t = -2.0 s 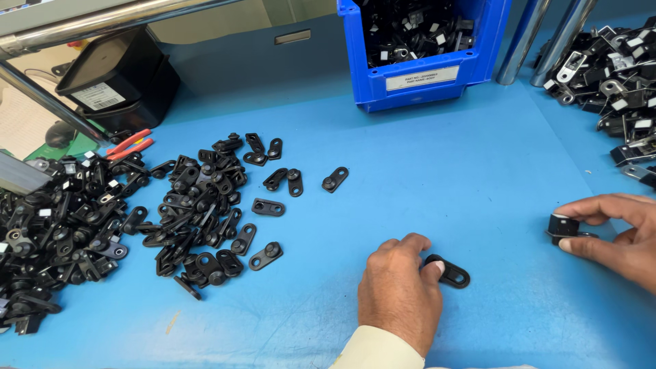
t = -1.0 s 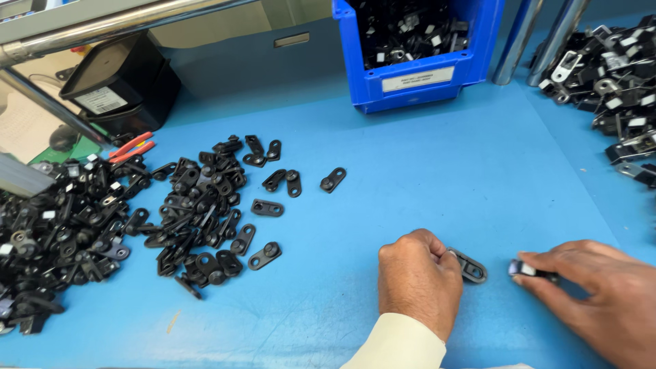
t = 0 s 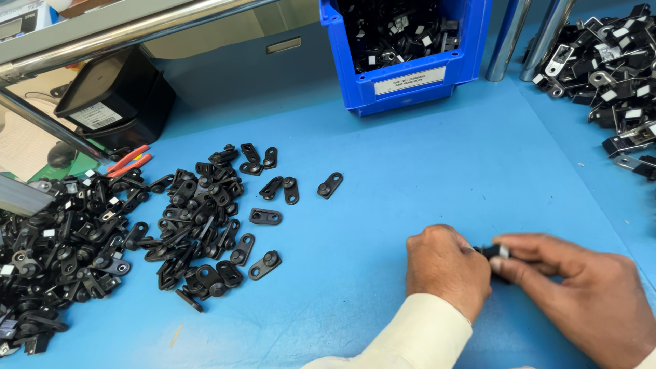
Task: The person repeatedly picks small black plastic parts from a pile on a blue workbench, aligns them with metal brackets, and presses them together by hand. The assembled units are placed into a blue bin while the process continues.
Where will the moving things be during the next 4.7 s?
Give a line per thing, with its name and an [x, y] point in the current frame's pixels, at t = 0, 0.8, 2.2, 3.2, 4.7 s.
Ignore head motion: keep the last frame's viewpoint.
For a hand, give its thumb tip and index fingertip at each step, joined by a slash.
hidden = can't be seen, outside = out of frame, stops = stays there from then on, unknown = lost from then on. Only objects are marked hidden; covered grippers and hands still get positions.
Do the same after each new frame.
black plastic oval part: [479, 252] [473, 239] [460, 234] [486, 229] [454, 214]
metal bracket with white pad: [496, 253] [482, 240] [471, 238] [485, 239] [448, 220]
left hand: [468, 250]/[470, 258] [481, 249]/[460, 219] [476, 251]/[456, 224] [482, 250]/[483, 221] [467, 214]/[434, 209]
right hand: [498, 263]/[502, 238] [502, 238]/[495, 235] [509, 225]/[502, 241] [507, 244]/[508, 239] [495, 226]/[481, 226]

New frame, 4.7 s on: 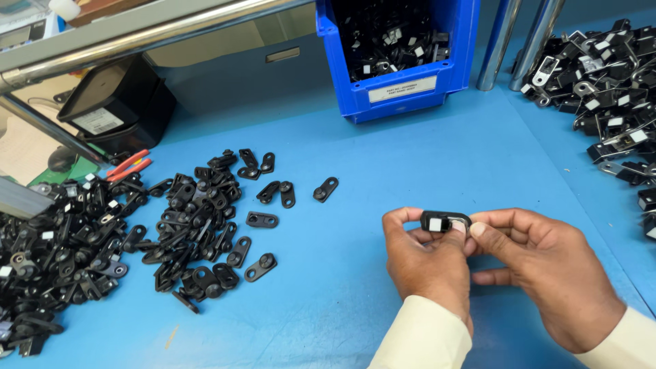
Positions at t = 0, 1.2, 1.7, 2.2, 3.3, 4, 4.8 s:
black plastic oval part: [447, 219] [475, 231] [477, 237] [456, 244] hidden hidden hidden
metal bracket with white pad: [442, 224] [474, 235] [474, 245] [463, 239] hidden hidden hidden
black plastic oval part: [325, 190] [325, 190] [325, 190] [325, 190] [334, 187] [424, 230] [415, 236]
left hand: [459, 219]/[427, 214] [461, 223]/[469, 231] [455, 232]/[467, 235] [459, 257]/[456, 242] [340, 201]/[332, 182] [409, 215]/[413, 221] [403, 229]/[397, 223]
right hand: [487, 231]/[474, 231] [493, 234]/[482, 234] [497, 241]/[490, 230] [493, 231]/[486, 240] unknown

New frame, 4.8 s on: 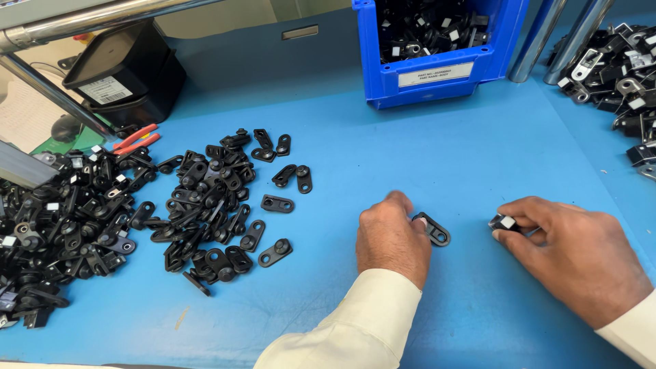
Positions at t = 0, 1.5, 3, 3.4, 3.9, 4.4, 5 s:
black plastic oval part: [433, 230] hidden hidden [471, 224] [465, 224] [468, 229] [470, 234]
metal bracket with white pad: [504, 223] hidden [475, 221] [478, 226] [468, 227] [470, 231] [470, 236]
left hand: [417, 222]/[411, 215] [477, 262]/[475, 241] [471, 237]/[462, 243] [467, 233]/[450, 239] [473, 245]/[462, 242] stops
right hand: [501, 238]/[505, 211] [492, 250]/[494, 227] [479, 232]/[474, 218] [472, 236]/[469, 226] [479, 223]/[472, 220] [485, 229]/[480, 244] [485, 229]/[480, 245]

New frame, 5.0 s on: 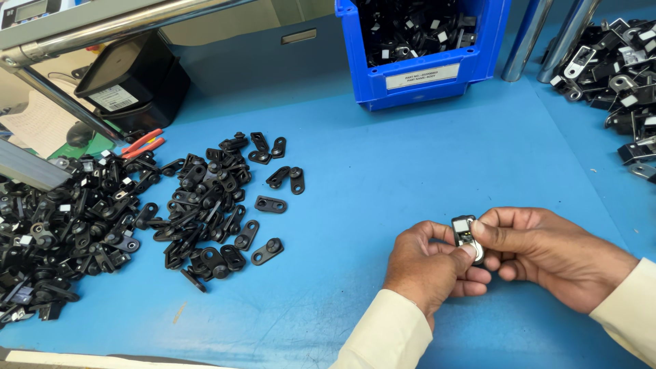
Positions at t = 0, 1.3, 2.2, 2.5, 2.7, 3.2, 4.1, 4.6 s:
black plastic oval part: [464, 234] [459, 222] [479, 226] [481, 221] [483, 223] [480, 220] [467, 218] [484, 221]
metal bracket with white pad: [466, 236] [459, 221] [481, 225] [489, 222] [486, 227] [484, 221] [471, 219] [484, 225]
left hand: [468, 245]/[459, 241] [462, 232]/[460, 230] [488, 235]/[465, 224] [479, 219]/[478, 217] [486, 223]/[482, 217] [473, 222]/[474, 216] [467, 221]/[454, 211] [470, 225]/[471, 224]
right hand: [482, 228]/[478, 244] [491, 239]/[475, 235] [512, 228]/[502, 237] [522, 216]/[507, 233] [512, 223]/[499, 234] [509, 223]/[493, 233] [493, 225]/[484, 228] [503, 222]/[494, 223]

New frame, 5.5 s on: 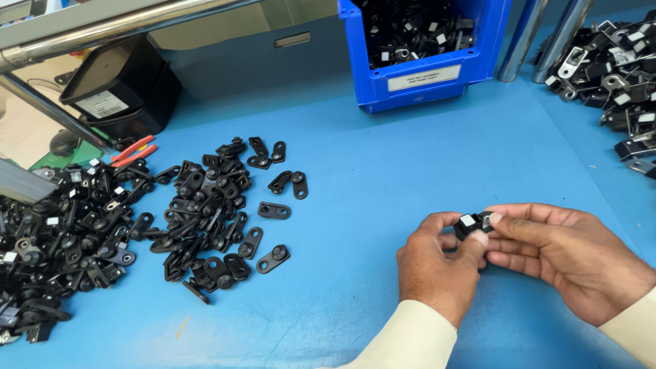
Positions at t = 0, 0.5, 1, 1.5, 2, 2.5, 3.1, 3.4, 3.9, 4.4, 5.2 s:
black plastic oval part: [476, 224] [456, 232] hidden hidden hidden hidden hidden hidden hidden hidden hidden
metal bracket with white pad: [470, 222] [459, 232] hidden hidden hidden hidden hidden hidden hidden hidden hidden
black plastic oval part: [280, 182] [280, 182] [280, 182] [280, 164] [425, 229] [439, 235] [478, 239] [482, 238] [483, 234] [485, 231] [475, 234]
metal bracket with white pad: hidden hidden hidden hidden hidden [525, 198] [504, 221] [497, 233] [494, 241] [492, 232] [471, 239]
left hand: [479, 235]/[458, 217] [454, 239]/[444, 228] [329, 217]/[333, 209] [289, 177]/[284, 160] [449, 234]/[447, 229] [429, 234]/[433, 217] [452, 230]/[449, 226] [468, 236]/[466, 242] [483, 243]/[474, 239] [485, 243]/[477, 224] [467, 244]/[446, 230]
right hand: [506, 220]/[493, 222] [469, 212]/[465, 212] [495, 180]/[489, 173] [617, 174]/[610, 157] [599, 144]/[584, 126] [532, 204]/[530, 181] [515, 238]/[516, 212] [502, 245]/[506, 223] [499, 251]/[497, 227] [507, 235]/[499, 231] [488, 236]/[484, 229]

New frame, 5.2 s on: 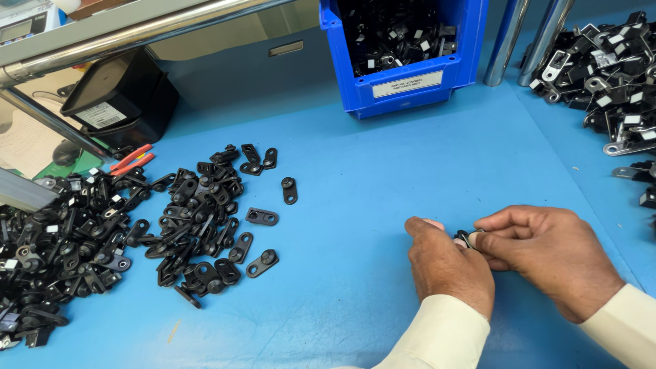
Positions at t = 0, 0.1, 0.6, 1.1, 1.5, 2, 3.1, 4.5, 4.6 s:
black plastic oval part: [461, 237] [460, 237] [455, 231] [450, 225] [469, 229] [464, 221] [482, 226] [475, 226] [475, 228]
metal bracket with white pad: [463, 242] [463, 242] [461, 233] [459, 224] [473, 230] [460, 222] [487, 225] [476, 221] [476, 225]
left hand: [458, 247]/[438, 233] [463, 250]/[439, 231] [464, 247]/[449, 233] [463, 243]/[447, 217] [479, 240]/[464, 214] [469, 234]/[454, 202] [478, 222]/[464, 222] [462, 216]/[470, 231] [459, 220]/[474, 238]
right hand: [480, 238]/[477, 232] [480, 241]/[476, 233] [472, 233]/[470, 230] [487, 216]/[480, 219] [489, 223]/[485, 241] [495, 243]/[483, 228] [511, 220]/[501, 226] [499, 216]/[484, 218] [499, 218]/[485, 222]

